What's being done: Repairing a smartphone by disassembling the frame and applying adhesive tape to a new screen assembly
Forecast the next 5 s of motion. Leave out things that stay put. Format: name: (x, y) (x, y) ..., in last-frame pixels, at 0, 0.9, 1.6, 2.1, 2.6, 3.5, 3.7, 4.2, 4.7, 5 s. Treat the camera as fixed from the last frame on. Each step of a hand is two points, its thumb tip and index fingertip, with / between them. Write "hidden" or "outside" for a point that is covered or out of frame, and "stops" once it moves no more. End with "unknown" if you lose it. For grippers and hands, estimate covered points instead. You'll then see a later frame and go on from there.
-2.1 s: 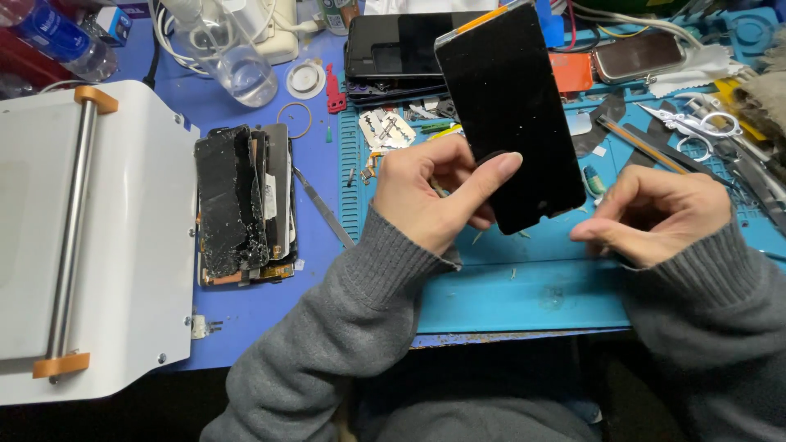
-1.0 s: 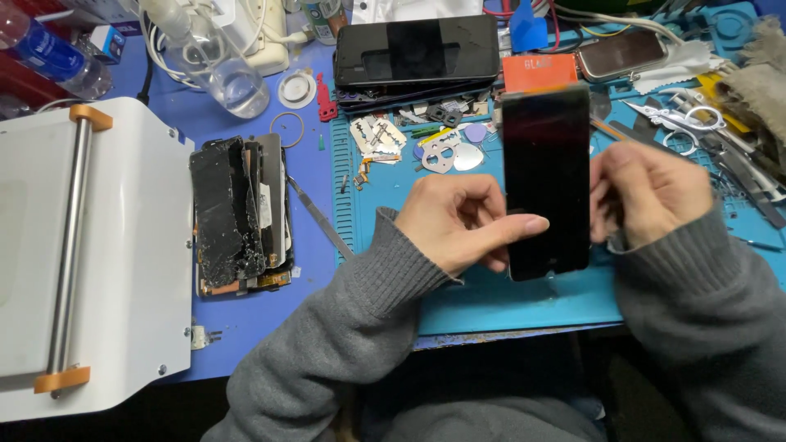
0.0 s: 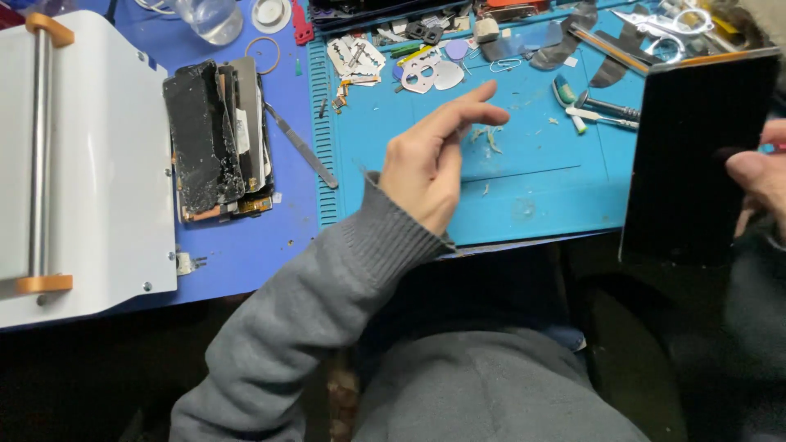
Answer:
phone screen assembly with orange flex cable: (698, 160) (612, 206) (349, 257) (352, 239) (360, 243) (375, 237) (378, 237) (408, 228) (435, 216) (409, 177)
clump of pale adhesive scraps: (489, 139) (489, 139) (489, 139) (489, 139) (448, 171) (504, 179) (567, 112) (539, 135) (490, 121) (526, 146)
left hand: (447, 139)/(501, 121) (478, 141)/(484, 145) (313, 283)/(345, 257) (343, 275)/(345, 231) (350, 278)/(358, 243) (371, 275)/(364, 231) (384, 281)/(369, 229) (421, 285)/(402, 222) (435, 254)/(424, 208) (426, 215)/(393, 165)
right hand: (733, 154)/(743, 139) (641, 175)/(631, 151) (559, 126)/(550, 98) (477, 144)/(486, 134) (453, 167)/(458, 154) (513, 185)/(519, 172) (567, 108)/(582, 88) (540, 131)/(549, 121) (495, 126)/(504, 109) (531, 154)/(533, 74)

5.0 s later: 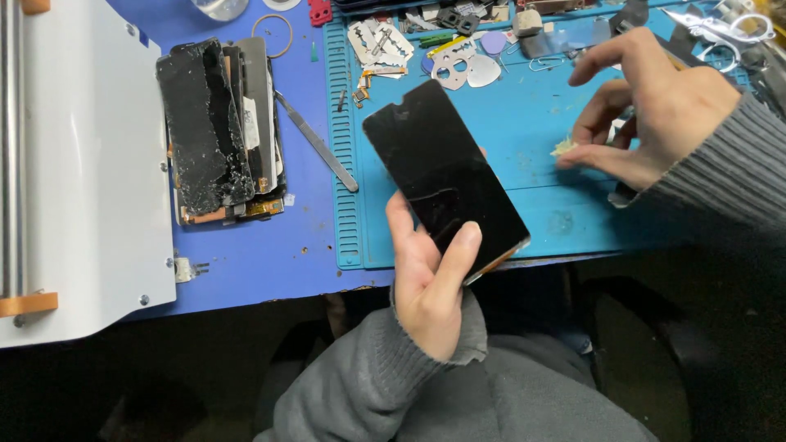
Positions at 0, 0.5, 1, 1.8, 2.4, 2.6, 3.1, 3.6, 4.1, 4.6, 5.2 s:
phone screen assembly with orange flex cable: (447, 182) (503, 185) (495, 192) (431, 136) (495, 188) (495, 174) (506, 186) (525, 198) (499, 194) (502, 198) (507, 199)
clump of pale adhesive scraps: (564, 149) hidden hidden (647, 130) (635, 149) (622, 136) (569, 149) (619, 148) (632, 139) (626, 148) (535, 162)
left hand: (468, 227)/(428, 167) (491, 287)/(479, 226) (488, 252)/(519, 157) (463, 166)/(416, 70) (530, 242)/(517, 140) (540, 243)/(515, 144) (563, 222)/(585, 190) (547, 229)/(510, 166) (518, 229)/(509, 244) (509, 234)/(512, 227) (538, 213)/(512, 198)
right hand: (567, 158)/(579, 70) (599, 175)/(579, 151) (591, 191)/(571, 158) (632, 154)/(619, 138) (645, 162)/(622, 98) (628, 150)/(622, 121) (584, 153)/(573, 133) (638, 160)/(614, 148) (643, 156)/(627, 135) (636, 167)/(621, 143) (548, 158)/(540, 153)

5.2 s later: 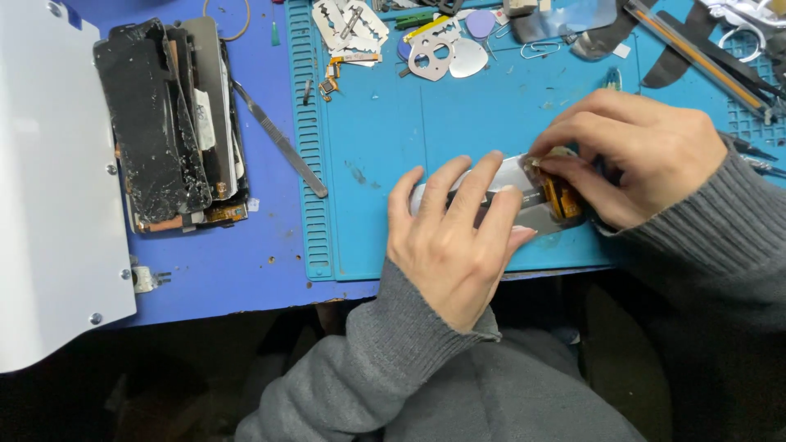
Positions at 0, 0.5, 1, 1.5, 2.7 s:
phone screen assembly with orange flex cable: (496, 203) (485, 202) (486, 216) stops
clump of pale adhesive scraps: (531, 163) (639, 90) hidden hidden hidden
left hand: (531, 218)/(501, 207) (529, 224)/(505, 154) (632, 364)/(647, 334) (653, 441)/(649, 417) (592, 375)/(604, 361)
right hand: (546, 153)/(538, 146) (629, 87)/(643, 59) (630, 324)/(625, 305) (601, 390)/(592, 333) (559, 337)/(541, 321)

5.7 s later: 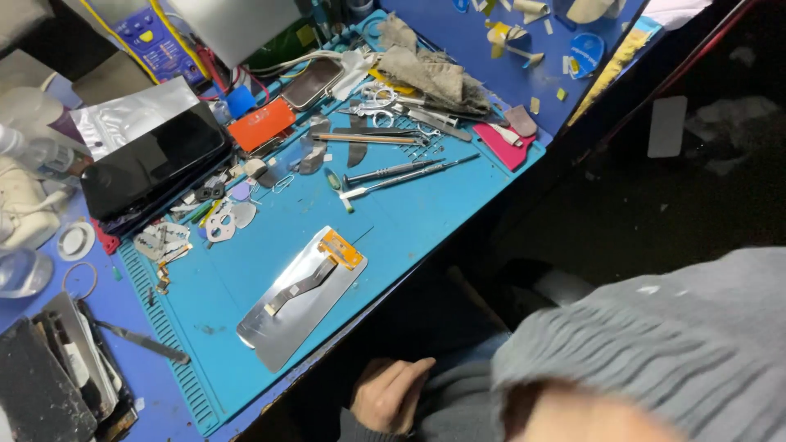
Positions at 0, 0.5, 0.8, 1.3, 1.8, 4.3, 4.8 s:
roll of masking tape: hidden hidden hidden (438, 257) (373, 302) hidden hidden
left hand: (422, 376)/(433, 359) (460, 367)/(468, 351) (465, 350)/(479, 350) (430, 305)/(341, 234) (319, 354)/(328, 347) (387, 358)/(377, 356) (390, 409)/(407, 377)

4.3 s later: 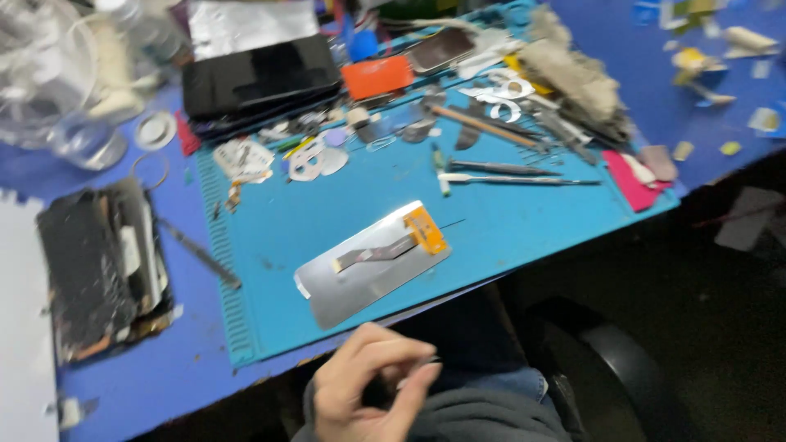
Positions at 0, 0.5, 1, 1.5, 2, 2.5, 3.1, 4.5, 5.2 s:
small piece of masking tape: hidden hidden hidden (353, 336) (436, 347) (422, 327) (407, 305) hidden (330, 275)
left hand: (438, 357)/(430, 351) (430, 411)/(448, 381) (415, 402)/(433, 350) (311, 342)/(349, 349) (306, 318)/(340, 320) (371, 323)/(368, 300) (325, 304)/(321, 294) (373, 330)/(340, 264) (338, 309)/(324, 293)

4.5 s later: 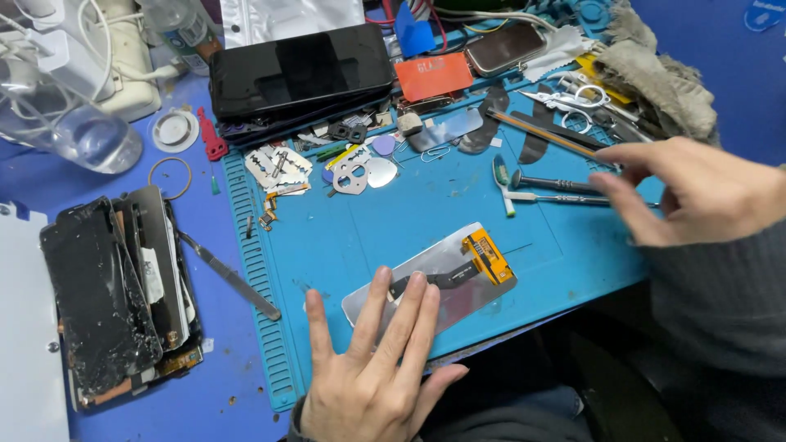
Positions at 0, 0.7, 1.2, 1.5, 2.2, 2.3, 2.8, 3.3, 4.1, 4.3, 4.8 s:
phone screen assembly with orange flex cable: (430, 290) (430, 290) (430, 290) (430, 290) (430, 290) (430, 290) (430, 290) (430, 290) (438, 282) (443, 292) (456, 365)
orange ballpoint pen: (555, 138) (560, 124) (567, 127) (652, 173) (474, 226) (476, 232) (475, 234) (479, 232) (529, 171) (578, 164) (575, 179)
left hand: (470, 366)/(435, 289) (446, 346)/(420, 322) (479, 365)/(429, 293) (467, 361)/(418, 307) (433, 353)/(409, 322) (434, 351)/(410, 323) (436, 351)/(413, 322) (437, 348)/(415, 320) (451, 316)/(393, 263) (463, 323)/(402, 270) (448, 422)/(460, 427)
right hand: (595, 198)/(582, 172) (594, 133)/(602, 133) (583, 132)/(592, 122) (644, 134)/(635, 149) (423, 282)/(428, 265) (424, 282)/(431, 265) (424, 287)/(429, 272) (430, 281)/(431, 266) (527, 202)/(505, 187) (583, 172)/(576, 148) (576, 270)/(531, 244)

